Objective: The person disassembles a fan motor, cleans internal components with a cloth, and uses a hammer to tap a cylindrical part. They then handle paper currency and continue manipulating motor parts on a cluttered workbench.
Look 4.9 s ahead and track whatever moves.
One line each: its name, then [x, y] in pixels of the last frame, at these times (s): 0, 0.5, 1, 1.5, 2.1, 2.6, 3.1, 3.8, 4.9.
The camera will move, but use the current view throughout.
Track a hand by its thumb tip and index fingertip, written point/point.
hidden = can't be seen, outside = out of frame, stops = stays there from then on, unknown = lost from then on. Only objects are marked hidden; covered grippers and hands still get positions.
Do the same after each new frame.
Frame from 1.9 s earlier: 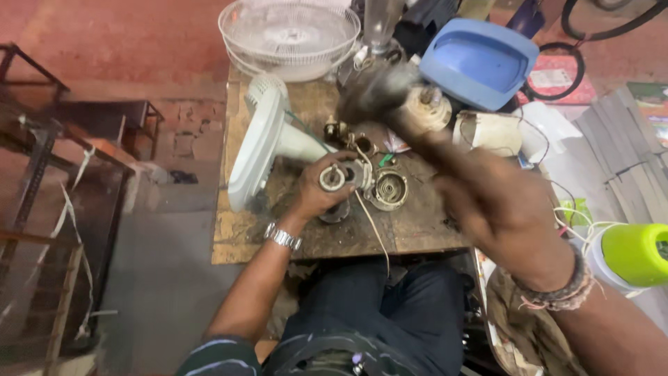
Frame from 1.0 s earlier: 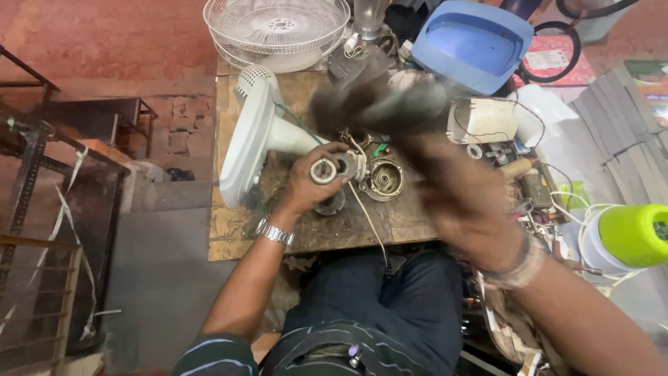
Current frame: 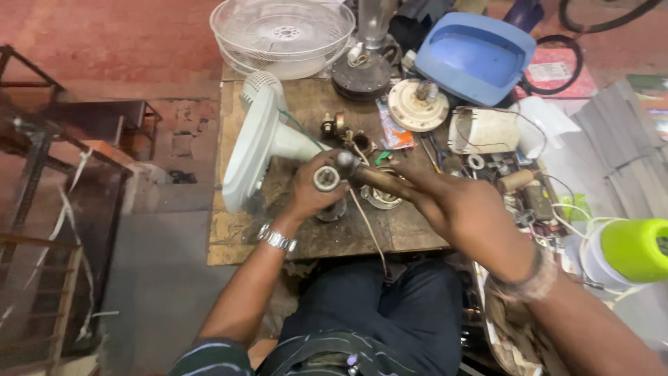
ball-peen hammer with wooden handle: [374, 179] [377, 174] [384, 165] [409, 159] [365, 200] [346, 188] [433, 231] [429, 237] [418, 251]
cylindrical metal motor rotor: [326, 179] [328, 178] [326, 177] [327, 176] [325, 179] [323, 186] [290, 221] [377, 227] [329, 185]
left hand: [347, 187]/[340, 158] [351, 187]/[339, 165] [351, 186]/[340, 169] [350, 187]/[341, 165] [347, 190]/[335, 166] [349, 192]/[334, 162] [325, 221]/[309, 212] [405, 237]/[393, 223] [350, 199]/[337, 171]
right hand: [409, 201]/[395, 163] [434, 200]/[420, 169] [419, 196]/[402, 166] [423, 200]/[412, 171] [377, 234]/[371, 183] [356, 222]/[352, 174] [426, 251]/[435, 223] [420, 249]/[421, 240] [418, 264]/[420, 262]

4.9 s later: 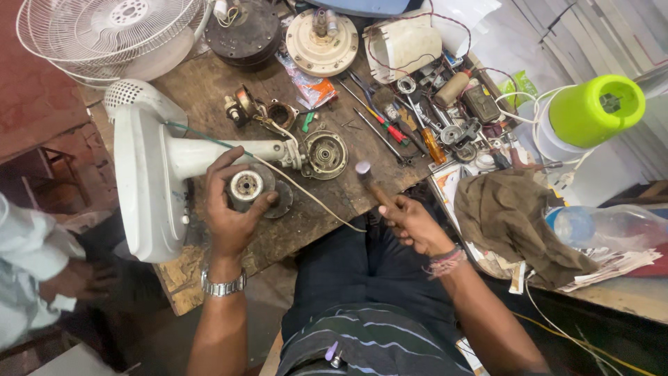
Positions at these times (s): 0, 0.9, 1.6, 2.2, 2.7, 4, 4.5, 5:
ball-peen hammer with wooden handle: [380, 194] [289, 144] [286, 152] [349, 121] [335, 136] [286, 140] [345, 121] [311, 147]
cylindrical metal motor rotor: [246, 187] [265, 165] [263, 164] [255, 166] [256, 165] [258, 160] [252, 166] [254, 164]
left hand: [277, 191]/[249, 167] [285, 178]/[259, 144] [287, 175]/[261, 142] [270, 183]/[248, 149] [279, 177]/[243, 154] [280, 170]/[246, 151] [268, 178]/[239, 150] [279, 172]/[245, 151]
right hand: [383, 208]/[386, 203] [312, 181]/[307, 138] [303, 185]/[290, 134] [358, 162]/[361, 121] [346, 169]/[346, 128] [302, 181]/[289, 131] [354, 158]/[356, 113] [330, 180]/[327, 130]

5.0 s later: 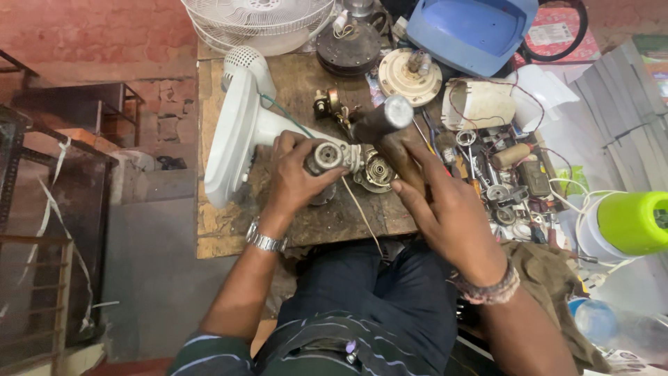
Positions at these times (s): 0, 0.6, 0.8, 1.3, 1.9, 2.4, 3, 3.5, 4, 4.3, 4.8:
ball-peen hammer with wooden handle: [397, 155] [365, 160] [373, 145] [386, 151] [385, 138] [389, 137] [365, 159] [356, 158] [387, 159] [391, 162] [354, 165]
left hand: [344, 171]/[324, 143] [344, 172]/[323, 145] [343, 170]/[326, 139] [341, 168]/[319, 137] [344, 168]/[323, 145] [333, 169]/[315, 138] [341, 173]/[322, 145] [339, 169]/[321, 144] [328, 171]/[306, 144] [337, 175]/[316, 144] [341, 176]/[318, 147]
right hand: [402, 188]/[416, 146] [369, 188]/[372, 143] [378, 183]/[385, 138] [388, 183]/[402, 138] [372, 182]/[381, 136] [388, 177]/[403, 129] [367, 180]/[373, 132] [366, 191]/[369, 144] [391, 191]/[401, 150] [393, 191]/[405, 151] [361, 192]/[365, 149]

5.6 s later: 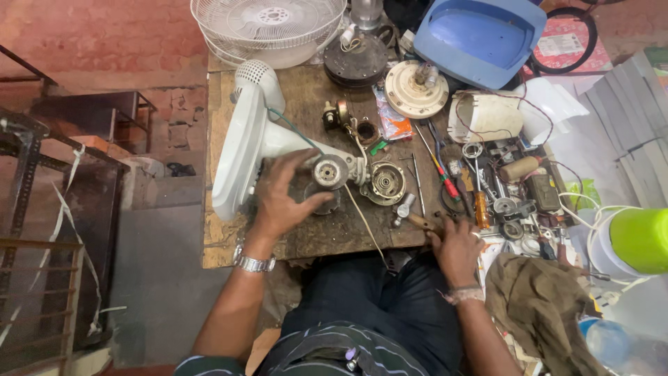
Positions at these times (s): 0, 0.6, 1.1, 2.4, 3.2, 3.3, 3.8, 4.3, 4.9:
cylindrical metal motor rotor: [328, 172] [335, 172] [350, 150] [307, 119] [306, 119] [306, 120] [301, 119] [301, 122] [338, 151]
left hand: [329, 197]/[311, 154] [343, 188]/[334, 153] [357, 168]/[353, 126] [288, 108]/[306, 112] [286, 109]/[305, 114] [286, 109]/[305, 115] [283, 108]/[300, 114] [283, 110]/[299, 116] [355, 166]/[344, 131]
right hand: [427, 234]/[441, 220] [374, 290]/[380, 263] [367, 298]/[371, 270] [367, 296]/[368, 278] stops

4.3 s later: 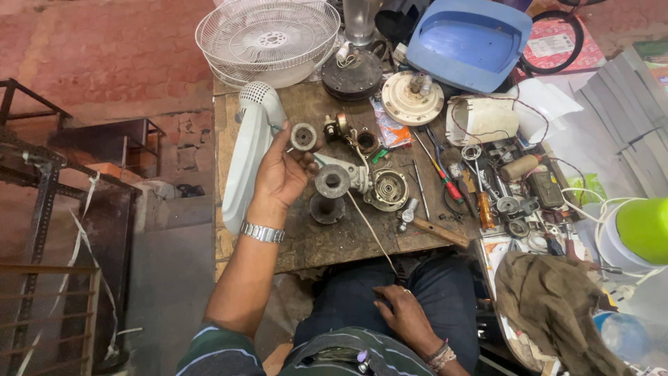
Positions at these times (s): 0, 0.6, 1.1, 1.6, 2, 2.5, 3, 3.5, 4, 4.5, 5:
cylindrical metal motor rotor: [303, 137] [339, 162] [342, 163] [325, 179] [319, 164] [318, 161] [325, 162] [338, 169] [332, 181] [325, 185] [325, 185]
left hand: [284, 126]/[300, 131] [355, 175]/[342, 141] [353, 179]/[337, 149] [332, 195]/[315, 167] [307, 166]/[319, 160] [332, 172]/[312, 154] [343, 176]/[318, 152] [352, 179]/[332, 156] [339, 197]/[315, 174] [366, 252]/[355, 253] [348, 244]/[343, 242]
right hand: [377, 305]/[376, 289] [376, 308]/[375, 291] [375, 310]/[374, 294] [374, 313]/[373, 298] [375, 313]/[373, 298] [375, 313]/[374, 298] [376, 312]/[375, 298] [376, 313]/[374, 297] [374, 313]/[372, 299] [419, 245]/[427, 244] [424, 219]/[436, 220]

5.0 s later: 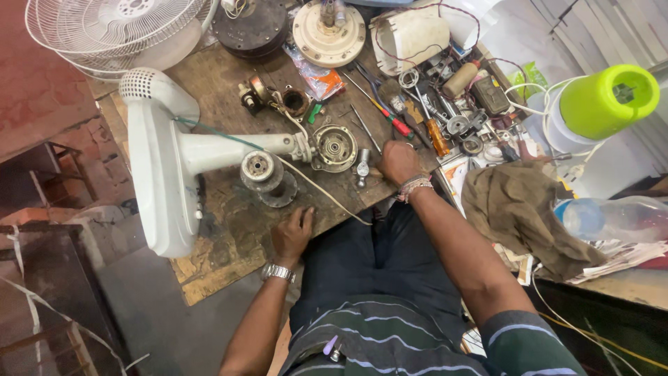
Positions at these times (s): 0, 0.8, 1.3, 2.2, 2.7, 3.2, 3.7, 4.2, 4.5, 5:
thin steel shaft: [366, 131] [387, 94] [378, 99] [379, 110] [376, 112] [379, 124] [373, 122] stops
white power cord: [325, 193] [325, 193] [325, 193] [325, 193] [325, 193] [325, 193] [325, 196] [326, 193] [378, 196] [324, 252]
left hand: [310, 210]/[305, 209] [309, 210]/[303, 217] [307, 208]/[301, 202] [307, 209]/[301, 201] [306, 210]/[303, 203] [306, 212]/[302, 208] [306, 210]/[302, 206] [313, 208]/[307, 207] [377, 270]/[370, 241] [231, 345]/[227, 316]
right hand: [377, 157]/[389, 155] [380, 152]/[379, 144] [377, 159]/[379, 150] [384, 154]/[373, 146] [384, 158]/[381, 153] [395, 163]/[395, 154] [365, 232]/[371, 221] [356, 229]/[361, 224] [385, 210]/[379, 219] [415, 205]/[404, 200]

